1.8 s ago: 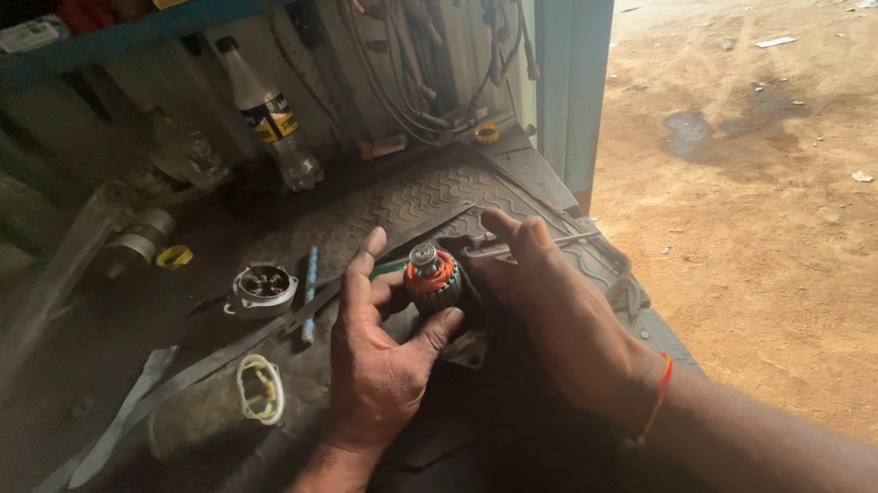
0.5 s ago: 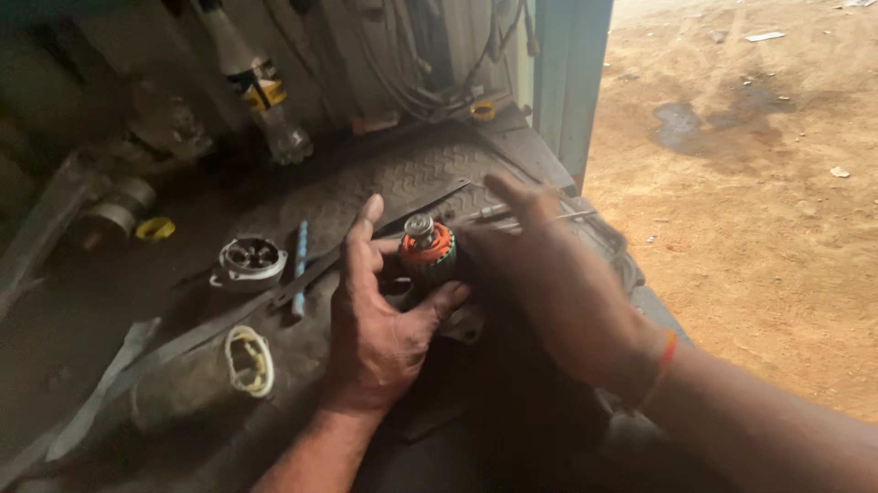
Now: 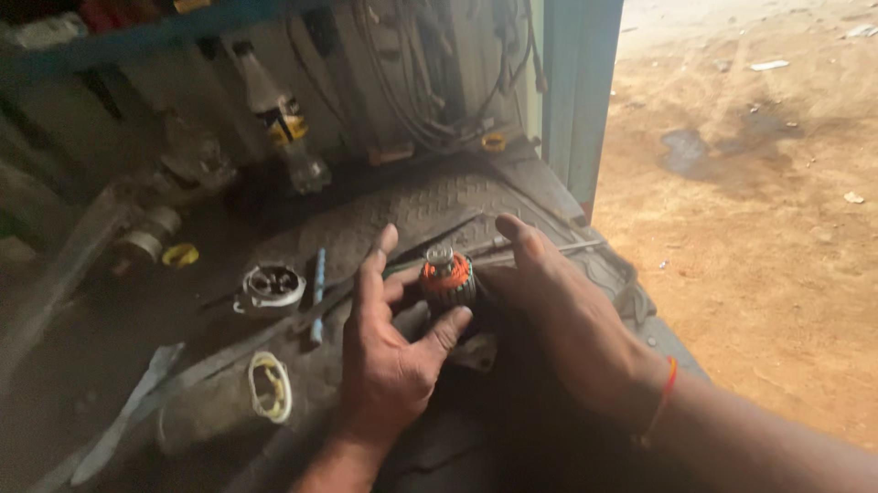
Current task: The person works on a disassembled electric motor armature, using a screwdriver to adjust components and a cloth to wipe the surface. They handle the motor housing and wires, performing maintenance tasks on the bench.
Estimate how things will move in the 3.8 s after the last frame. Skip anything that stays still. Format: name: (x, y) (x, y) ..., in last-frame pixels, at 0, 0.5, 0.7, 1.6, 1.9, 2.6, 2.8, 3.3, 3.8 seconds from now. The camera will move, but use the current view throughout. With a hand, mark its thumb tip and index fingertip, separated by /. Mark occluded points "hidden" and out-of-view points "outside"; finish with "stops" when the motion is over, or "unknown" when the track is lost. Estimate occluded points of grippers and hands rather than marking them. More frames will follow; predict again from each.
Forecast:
dark grey cloth: (510, 336) (502, 305) (503, 317) (505, 318) (504, 315) (497, 303) (507, 321) (514, 336) (507, 336)
right hand: (533, 237)/(494, 223) (531, 248)/(499, 223) (543, 240)/(500, 221) (540, 235)/(486, 219) (596, 277)/(528, 234) (519, 263)/(499, 217) (521, 256)/(504, 207) (540, 234)/(503, 222) (537, 226)/(495, 219)

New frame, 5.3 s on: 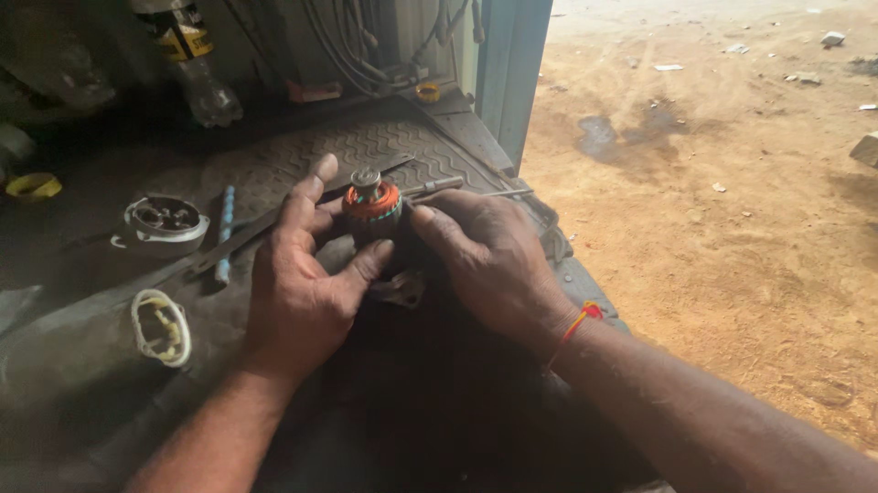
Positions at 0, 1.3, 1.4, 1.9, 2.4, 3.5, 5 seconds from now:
dark grey cloth: (446, 304) (444, 250) (439, 248) (437, 274) (424, 247) (424, 280) (439, 288)
right hand: (422, 222)/(417, 218) (466, 223)/(443, 146) (463, 219)/(436, 163) (426, 248)/(430, 232) (433, 251)/(409, 217) (435, 266)/(400, 181) (450, 184)/(396, 190)

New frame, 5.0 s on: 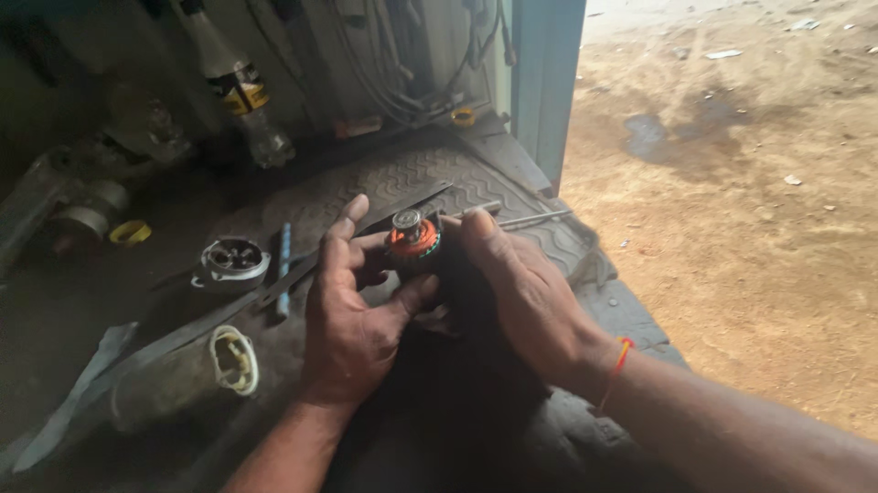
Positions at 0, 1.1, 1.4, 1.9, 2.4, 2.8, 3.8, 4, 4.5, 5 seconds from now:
dark grey cloth: (476, 315) (467, 315) (469, 319) (468, 298) (472, 317) (471, 304) (468, 322) stops
right hand: (481, 219)/(433, 223) (469, 230)/(428, 217) (475, 225)/(433, 216) (485, 232)/(433, 212) (472, 226)/(419, 244) (487, 230)/(435, 212) (468, 239)/(430, 226) (467, 246)/(428, 223) (480, 240)/(430, 220) (477, 224)/(430, 224)

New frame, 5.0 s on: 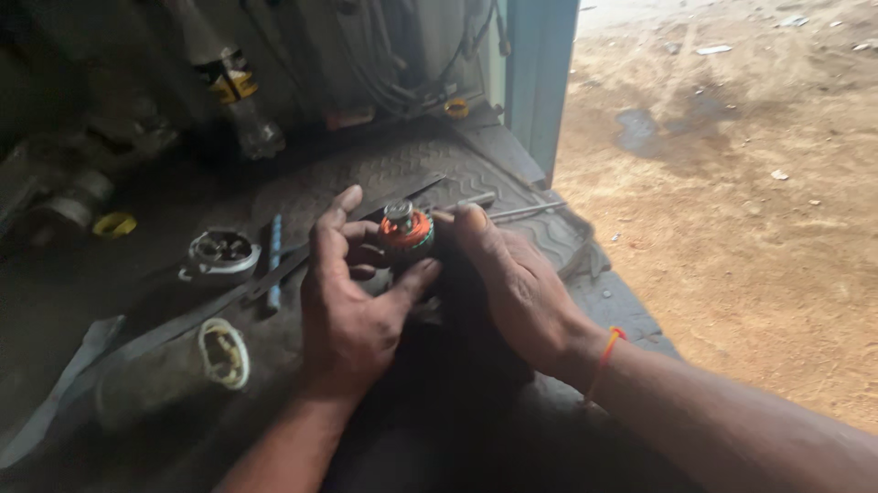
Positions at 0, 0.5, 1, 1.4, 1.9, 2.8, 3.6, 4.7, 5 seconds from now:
motor armature with orange windings: (407, 238) (405, 235) (410, 239) (402, 239) (410, 239) (410, 236) (410, 240) (421, 251) (401, 240)
dark grey cloth: (464, 304) (461, 297) (465, 300) (458, 297) (466, 298) (467, 296) (472, 320) (224, 399) (324, 283)
left hand: (431, 267)/(352, 189) (430, 269)/(351, 189) (425, 270)/(346, 185) (431, 275)/(349, 190) (427, 271)/(349, 187) (425, 272)/(350, 188) (431, 272)/(344, 189) (307, 292)/(323, 271) (300, 266)/(322, 250)
right hand: (474, 210)/(427, 212) (471, 219)/(426, 199) (477, 207)/(425, 229) (480, 222)/(425, 206) (484, 201)/(428, 222) (486, 199)/(428, 224) (458, 266)/(436, 229) (423, 239)/(409, 199) (435, 305)/(408, 248)

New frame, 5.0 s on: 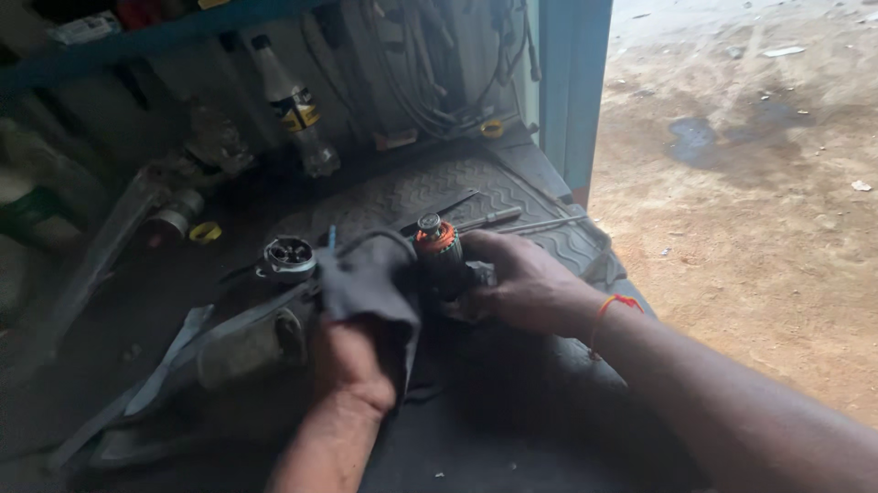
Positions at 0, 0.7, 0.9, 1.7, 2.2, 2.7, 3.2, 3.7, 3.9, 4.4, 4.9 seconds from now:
dark grey cloth: (373, 290) (428, 289) (429, 286) (425, 280) (420, 277) (424, 279) (407, 288) (364, 300) (394, 298) (401, 295) (401, 330)
left hand: (354, 275)/(372, 261) (464, 285)/(453, 258) (464, 280)/(449, 242) (464, 281)/(450, 246) (452, 276)/(443, 245) (457, 279)/(443, 245) (411, 294)/(417, 256) (289, 225)/(325, 238) (393, 256)/(379, 260) (391, 270)/(406, 246) (424, 284)/(446, 257)
right hand: (468, 312)/(445, 260) (449, 298)/(456, 244) (447, 302)/(443, 256) (457, 292)/(467, 251) (441, 295)/(444, 240) (438, 293)/(457, 247) (433, 296)/(453, 252) (437, 302)/(452, 253) (434, 301)/(449, 251) (440, 303)/(449, 247) (442, 301)/(448, 248)

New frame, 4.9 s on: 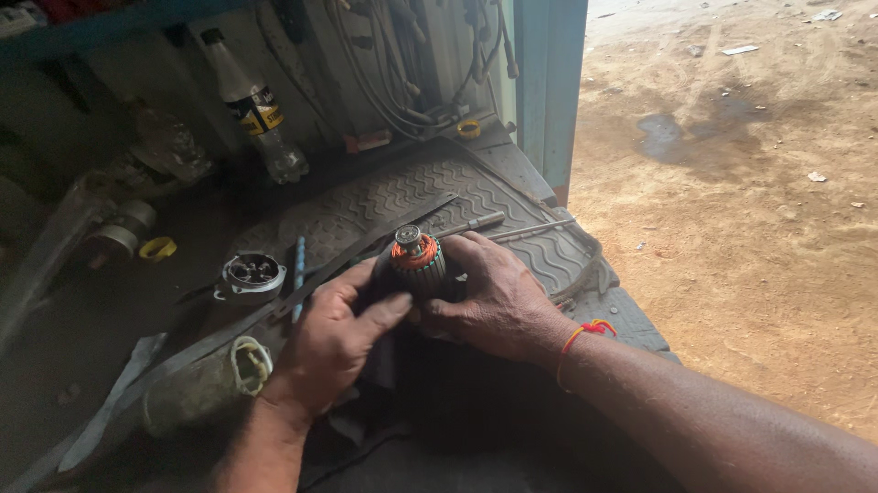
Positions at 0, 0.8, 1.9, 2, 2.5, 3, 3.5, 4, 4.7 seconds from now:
dark grey cloth: (377, 349) (380, 357) (385, 322) (390, 328) (391, 357) (387, 362) (377, 360) (380, 364) (373, 355)
left hand: (402, 297)/(425, 265) (419, 301)/(419, 254) (393, 279)/(403, 229) (390, 287)/(404, 231) (417, 303)/(422, 236) (424, 291)/(424, 232) (423, 294)/(427, 246) (423, 298)/(428, 246) (377, 268)/(411, 249)
right hand: (421, 314)/(427, 255) (421, 316)/(421, 264) (419, 324)/(419, 253) (423, 325)/(422, 254) (423, 310)/(422, 257) (433, 307)/(437, 264) stops

